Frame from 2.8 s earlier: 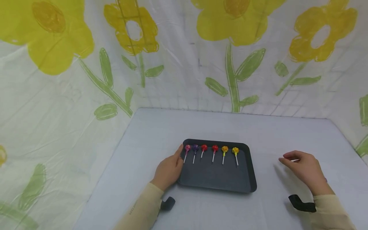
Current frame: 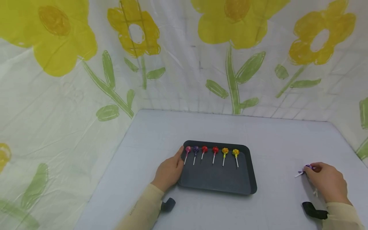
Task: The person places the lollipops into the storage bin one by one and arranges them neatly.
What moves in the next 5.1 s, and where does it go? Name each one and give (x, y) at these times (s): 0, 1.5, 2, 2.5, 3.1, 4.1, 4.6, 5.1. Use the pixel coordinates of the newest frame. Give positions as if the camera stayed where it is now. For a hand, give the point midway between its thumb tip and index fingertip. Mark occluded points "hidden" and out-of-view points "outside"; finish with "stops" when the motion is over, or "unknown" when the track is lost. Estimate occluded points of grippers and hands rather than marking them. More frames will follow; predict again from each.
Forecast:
purple lollipop: (305, 170) (297, 165) (290, 162) (280, 160) (271, 158) (258, 159) (252, 162) (246, 163)
right hand: (309, 169) (300, 161) (291, 158) (282, 156) (271, 154) (258, 154) (250, 157) (245, 158)

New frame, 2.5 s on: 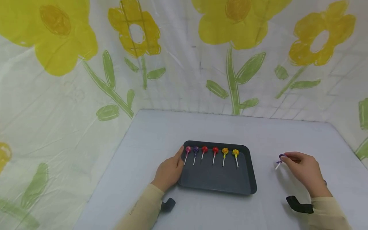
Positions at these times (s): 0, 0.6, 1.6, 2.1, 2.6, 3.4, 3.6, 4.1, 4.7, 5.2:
purple lollipop: (280, 160) (271, 158) (258, 160) (252, 162) (246, 163) (237, 166) (236, 166) (232, 167) (225, 169) (218, 169)
right hand: (281, 156) (271, 154) (258, 155) (250, 157) (245, 158) (236, 162) (234, 162) (230, 163) (224, 163) (217, 163)

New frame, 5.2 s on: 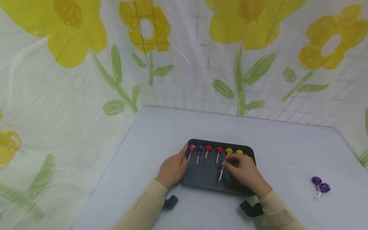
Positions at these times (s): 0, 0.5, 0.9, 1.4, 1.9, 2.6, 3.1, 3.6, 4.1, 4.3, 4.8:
purple lollipop: (222, 169) (213, 168) (205, 168) (201, 169) (196, 172) (193, 172) stops
right hand: (221, 163) (211, 162) (204, 163) (198, 164) (194, 166) (191, 167) (190, 168) (189, 168) (192, 164) (195, 161) (206, 162)

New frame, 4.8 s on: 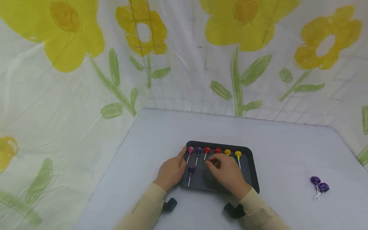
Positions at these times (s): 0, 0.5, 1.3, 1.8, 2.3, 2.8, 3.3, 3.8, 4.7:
right hand: (204, 163) (211, 161) (221, 159) (229, 156) (238, 156) (248, 156) (256, 158) (265, 160) (280, 162)

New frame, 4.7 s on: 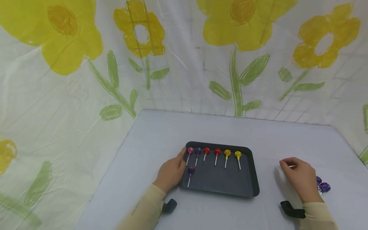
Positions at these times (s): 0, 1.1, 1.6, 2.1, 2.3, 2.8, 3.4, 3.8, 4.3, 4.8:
purple lollipop: (318, 181) (318, 181) (318, 181) (318, 181) (318, 179) (317, 178) (306, 172) (298, 169) (287, 171) (280, 171)
right hand: (280, 162) (301, 168) (311, 175) unknown

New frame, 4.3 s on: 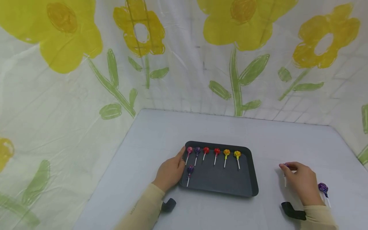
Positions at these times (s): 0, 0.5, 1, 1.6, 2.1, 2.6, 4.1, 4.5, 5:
purple lollipop: (286, 171) (279, 171) (273, 170) (264, 171) (257, 168) (248, 168) (221, 168) (218, 167) (212, 169)
right hand: (282, 165) (275, 164) (269, 164) (259, 165) (253, 163) (244, 163) (216, 162) (213, 163) (207, 165)

